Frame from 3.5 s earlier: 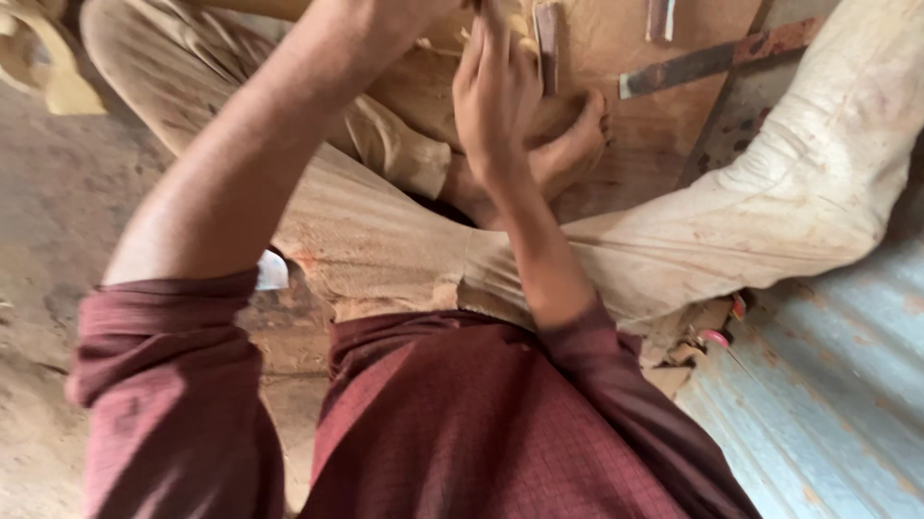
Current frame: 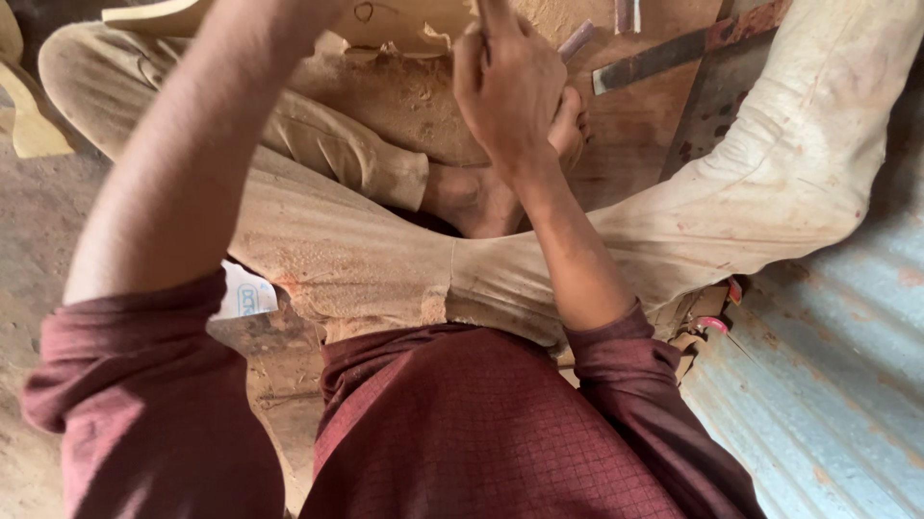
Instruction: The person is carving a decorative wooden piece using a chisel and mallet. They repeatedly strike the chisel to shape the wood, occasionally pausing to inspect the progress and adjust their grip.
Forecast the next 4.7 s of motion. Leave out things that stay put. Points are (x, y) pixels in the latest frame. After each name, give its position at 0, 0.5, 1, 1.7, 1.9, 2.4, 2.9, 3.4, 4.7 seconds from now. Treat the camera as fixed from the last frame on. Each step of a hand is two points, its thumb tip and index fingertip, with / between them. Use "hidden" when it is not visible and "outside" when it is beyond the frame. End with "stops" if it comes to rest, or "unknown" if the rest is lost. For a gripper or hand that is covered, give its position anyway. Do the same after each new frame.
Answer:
carved pale wooden piece: hidden hidden hidden (380, 11) (398, 13) (399, 21) (398, 10) outside outside
long rusty flat metal blade: (693, 46) (693, 46) (720, 27) (661, 42) (500, 101) (459, 92) (448, 58) (447, 71) (439, 16)
folded brown sandpaper strip: (479, 22) (463, 22) outside stops
right hand: (472, 28)/outside (461, 32)/outside (613, 47)/(622, 17) outside outside (420, 44)/outside (421, 16)/outside (422, 5)/outside outside

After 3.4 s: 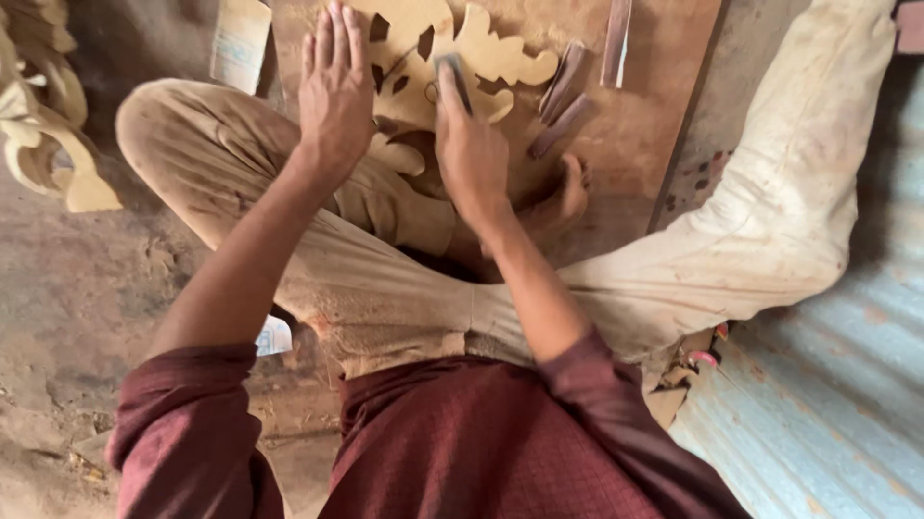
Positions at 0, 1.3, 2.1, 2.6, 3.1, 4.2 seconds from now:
carved pale wooden piece: (416, 75) (410, 69) (437, 83) hidden hidden (422, 76)
long rusty flat metal blade: (469, 144) (465, 103) (508, 160) (501, 176) (476, 153) (473, 107)
left hand: (350, 86)/outside (349, 78)/outside (430, 68)/(441, 6) unknown
right hand: (441, 84)/(448, 37) (434, 67)/(439, 23) (509, 77)/(484, 76) (495, 94)/(468, 100) (445, 82)/(450, 38) (449, 74)/(453, 35)

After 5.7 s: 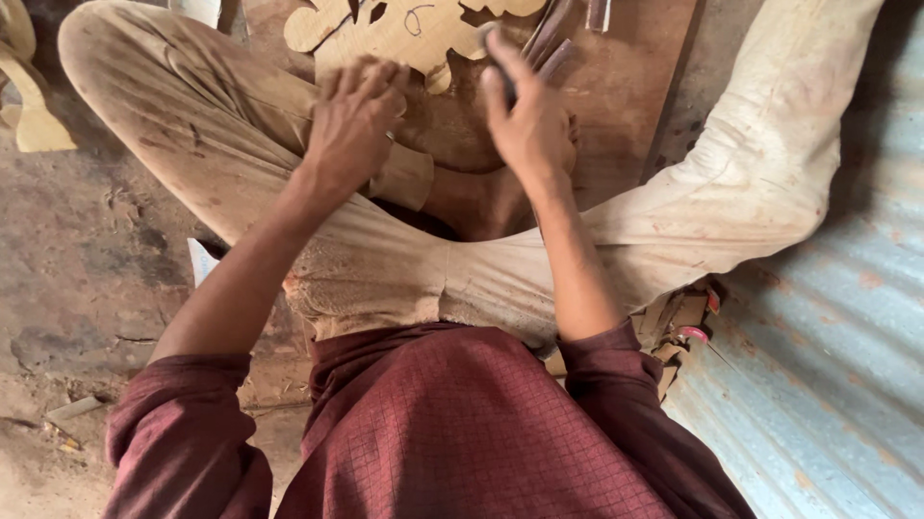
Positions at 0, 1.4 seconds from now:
carved pale wooden piece: (404, 26) outside
long rusty flat metal blade: (517, 115) (410, 70)
left hand: (393, 130)/(404, 74) (374, 122)/(369, 86)
right hand: (488, 72)/(494, 35) (365, 9)/outside

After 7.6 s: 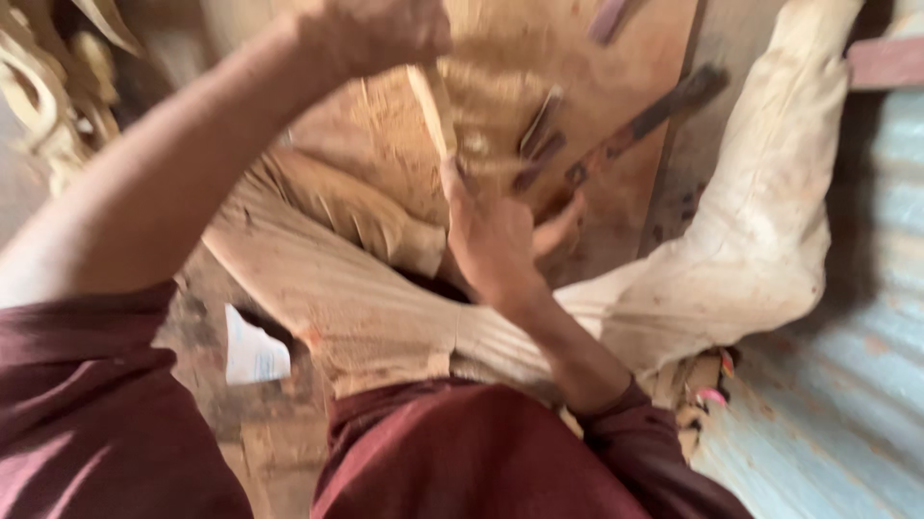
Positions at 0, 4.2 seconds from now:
right hand: (459, 194)/(447, 151) (454, 171)/(454, 139)

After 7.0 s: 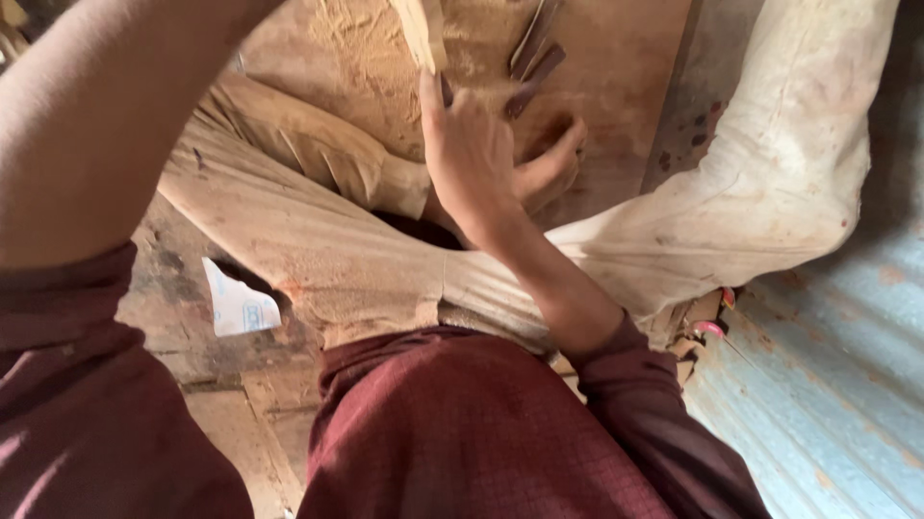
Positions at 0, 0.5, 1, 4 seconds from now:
right hand: (433, 108)/(427, 52) (439, 110)/(429, 58) (458, 134)/(431, 73) (470, 142)/(450, 78)

